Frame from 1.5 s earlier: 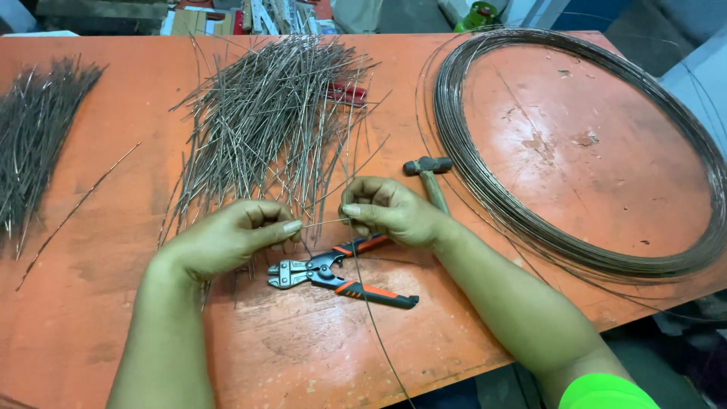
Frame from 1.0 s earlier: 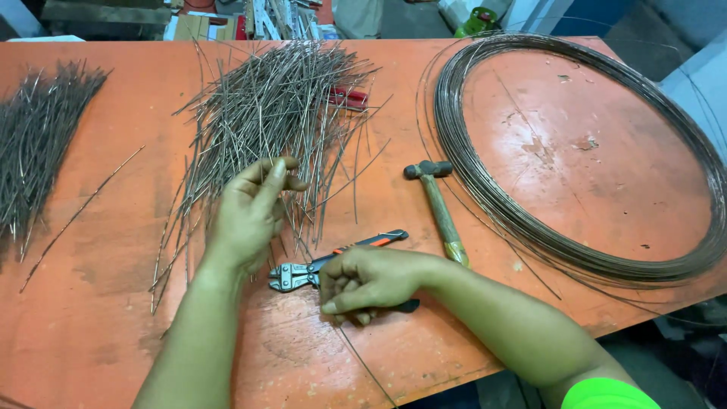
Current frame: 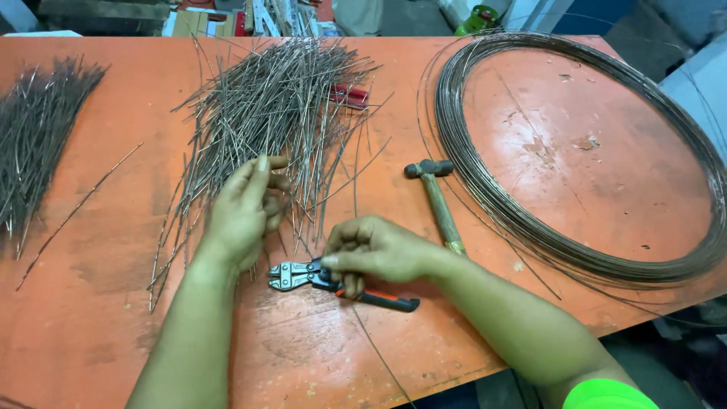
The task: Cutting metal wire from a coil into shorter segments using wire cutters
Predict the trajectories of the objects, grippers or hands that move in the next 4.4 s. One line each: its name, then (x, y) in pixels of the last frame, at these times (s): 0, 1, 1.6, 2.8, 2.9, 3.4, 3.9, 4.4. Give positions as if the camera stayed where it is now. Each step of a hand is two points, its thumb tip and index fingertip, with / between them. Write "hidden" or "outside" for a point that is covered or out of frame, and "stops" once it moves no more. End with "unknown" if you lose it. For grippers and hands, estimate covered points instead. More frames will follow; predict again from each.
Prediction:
orange and black wire cutters: (325, 276) (325, 276) (320, 273) (340, 258) (341, 257) (345, 267) (332, 271) (334, 272)
long wire strand: (354, 311) (335, 331) (308, 311) (301, 321) stops
short straight wire piece: (277, 216) (254, 184) (237, 170) stops
left hand: (264, 160)/(285, 157) (241, 154)/(259, 149) (227, 153)/(246, 148) (225, 147)/(245, 146) (225, 147)/(244, 145) (226, 145)/(247, 145) stops
right hand: (328, 266)/(324, 263) (323, 322)/(327, 328) (339, 331)/(351, 297) (372, 267)/(388, 254) (374, 266)/(373, 256) (390, 272)/(353, 254) (361, 286)/(347, 269) (362, 289)/(349, 272)

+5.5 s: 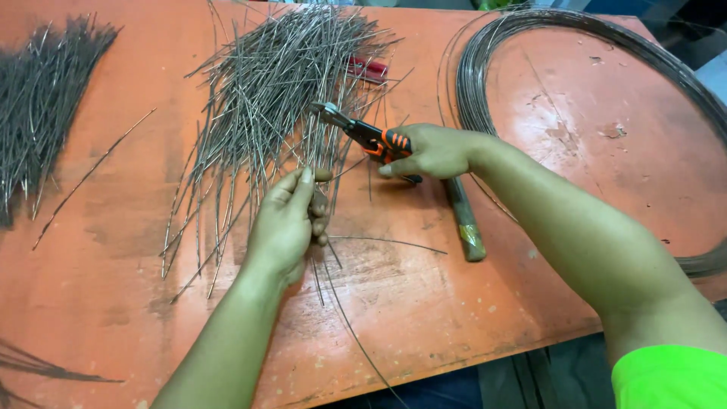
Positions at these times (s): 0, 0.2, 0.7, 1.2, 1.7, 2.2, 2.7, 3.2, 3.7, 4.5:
orange and black wire cutters: (366, 134) (364, 137) (356, 142) (355, 191) (332, 246) (331, 232) (362, 136) (356, 141) (351, 197) (325, 248)
long wire strand: (338, 302) (334, 297) (324, 299) (297, 293) (296, 302) (312, 302) (352, 286) (331, 294) (296, 302) (300, 313)
short straight wire piece: (311, 210) (312, 207) (302, 209) (228, 165) (219, 165) (213, 162) (314, 210) (307, 212) (238, 171) (221, 161)
left hand: (309, 174)/(327, 175) (306, 171)/(325, 173) (298, 171)/(318, 177) (213, 137)/(235, 139) (201, 134)/(223, 138) (198, 137)/(220, 130) (307, 172)/(327, 172) (304, 172)/(323, 176) (229, 141)/(247, 143) (207, 134)/(227, 134)
right hand: (380, 169)/(381, 162) (380, 175)/(384, 169) (370, 174)/(388, 170) (375, 209)/(368, 199) (353, 258)/(345, 251) (356, 250)/(356, 238) (378, 168)/(383, 162) (367, 172)/(375, 164) (372, 216)/(368, 206) (348, 261)/(348, 250)

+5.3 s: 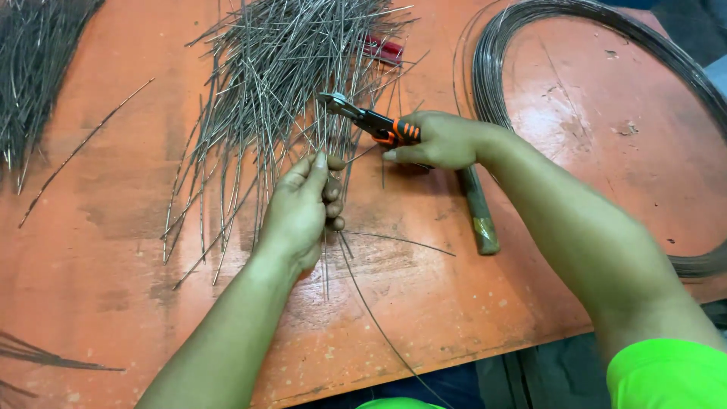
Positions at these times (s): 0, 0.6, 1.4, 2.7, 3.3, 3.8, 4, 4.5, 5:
orange and black wire cutters: (375, 124) (373, 138) (348, 228) (370, 121) (375, 136) (361, 209) (352, 218) (348, 217) (377, 119)
long wire strand: (359, 291) (329, 290) (336, 301) (385, 290) (367, 296) (357, 289) (356, 292) (366, 291) (437, 245)
short straight wire piece: (324, 199) (271, 162) (220, 139) (330, 200) (310, 186) (225, 144) (223, 142) (219, 141) (349, 201)
left hand: (322, 159)/(343, 164) (261, 126)/(282, 131) (201, 105)/(226, 109) (320, 160)/(340, 167) (301, 147)/(320, 155) (204, 106)/(226, 104) (202, 105)/(225, 103) (195, 107)/(217, 103) (340, 163)/(357, 163)
right hand: (393, 158)/(401, 157) (394, 167)/(401, 169) (371, 244)/(365, 237) (384, 150)/(393, 151) (394, 166)/(402, 164) (381, 225)/(382, 217) (377, 232)/(374, 225) (371, 233)/(369, 224) (394, 151)/(402, 153)

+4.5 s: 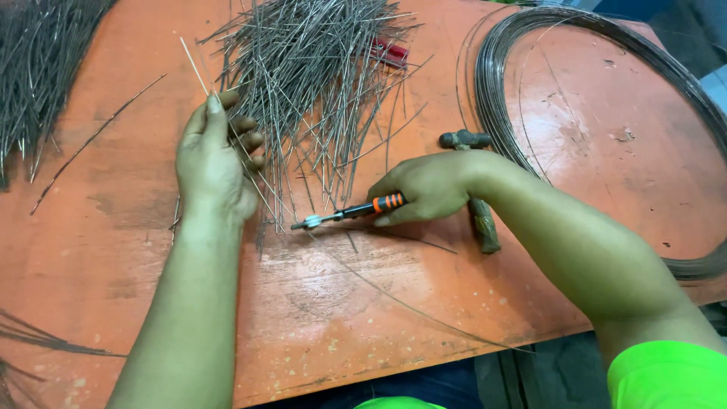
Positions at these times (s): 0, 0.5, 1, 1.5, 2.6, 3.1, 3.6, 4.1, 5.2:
orange and black wire cutters: (354, 211) (384, 118) (374, 120) (382, 139) (353, 212) (378, 148) (384, 125) (385, 126) (370, 197)
long wire strand: (370, 284) (440, 242) (403, 282) (381, 288) (372, 285) (427, 244) (419, 233) (400, 283) (387, 271)
short straight wire piece: (231, 134) (355, 196) (338, 191) (316, 178) (236, 131) (267, 146) (358, 196) (344, 197) (244, 137)
left hand: (209, 101)/(229, 97) (348, 159)/(364, 160) (328, 154)/(346, 163) (303, 136)/(320, 146) (219, 95)/(240, 99) (258, 115)/(277, 113) (350, 160)/(365, 166) (337, 154)/(351, 164) (227, 104)/(249, 107)
right hand: (377, 227)/(375, 219) (399, 149)/(407, 152) (389, 150)/(402, 152) (395, 169)/(408, 171) (376, 228)/(370, 221) (400, 176)/(396, 163) (402, 155)/(404, 156) (399, 162)/(410, 162) (393, 214)/(384, 206)

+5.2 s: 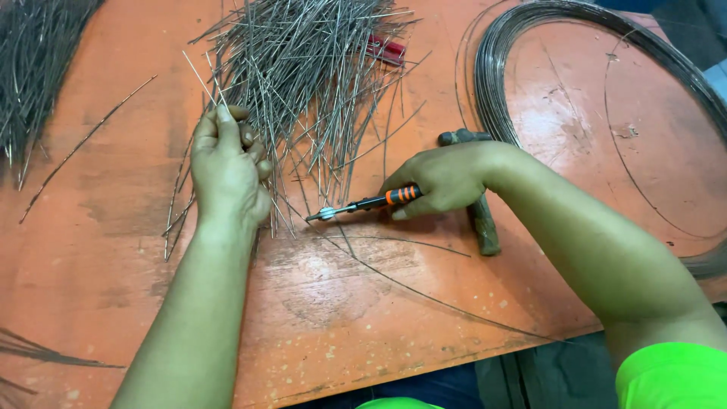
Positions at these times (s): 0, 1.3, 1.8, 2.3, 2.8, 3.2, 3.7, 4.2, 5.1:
orange and black wire cutters: (368, 203) (356, 212) (351, 211) (362, 201) (373, 232) (388, 235) (403, 233) stops
short straight wire piece: (239, 142) (227, 134) (228, 135) (253, 149) (276, 163) (316, 173) (349, 174) (351, 176) (352, 210)
left hand: (219, 109)/(242, 111) (208, 105)/(233, 106) (212, 110)/(232, 111) (240, 114)/(260, 116) (265, 125)/(273, 119) (314, 134)/(326, 133) (350, 146)/(360, 144) (356, 148)/(363, 146) (383, 182)/(377, 197)
right hand: (392, 219)/(383, 211) (389, 229)/(377, 209) (393, 216)/(375, 203) (380, 234)/(401, 220) (379, 265)/(373, 201) (381, 238)/(383, 196) (495, 120)/(513, 107) (513, 114)/(510, 122) (416, 261)/(429, 278)

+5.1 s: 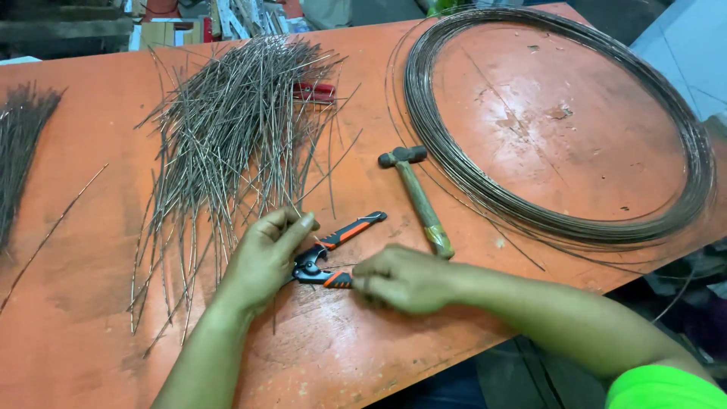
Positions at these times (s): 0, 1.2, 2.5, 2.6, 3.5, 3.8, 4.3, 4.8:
long wire strand: hidden (383, 335) (365, 333) (365, 328) (367, 323) (371, 301) (379, 326) (369, 303)
short straight wire piece: (289, 250) (263, 245) (317, 232) hidden hidden hidden (283, 250) hidden
left hand: (312, 218)/(311, 232) (279, 203)/(284, 196) (330, 245)/(332, 245) (340, 259)/(336, 262) (343, 255)/(342, 254) (378, 301)/(364, 306) (312, 219)/(319, 208) (363, 274)/(356, 283)
right hand: (354, 285)/(374, 299) (348, 310)/(352, 299) (351, 298)/(349, 304) (351, 230)/(336, 237) (359, 284)/(353, 287) (334, 172)/(319, 175) (363, 299)/(362, 303) (349, 159)/(328, 167)

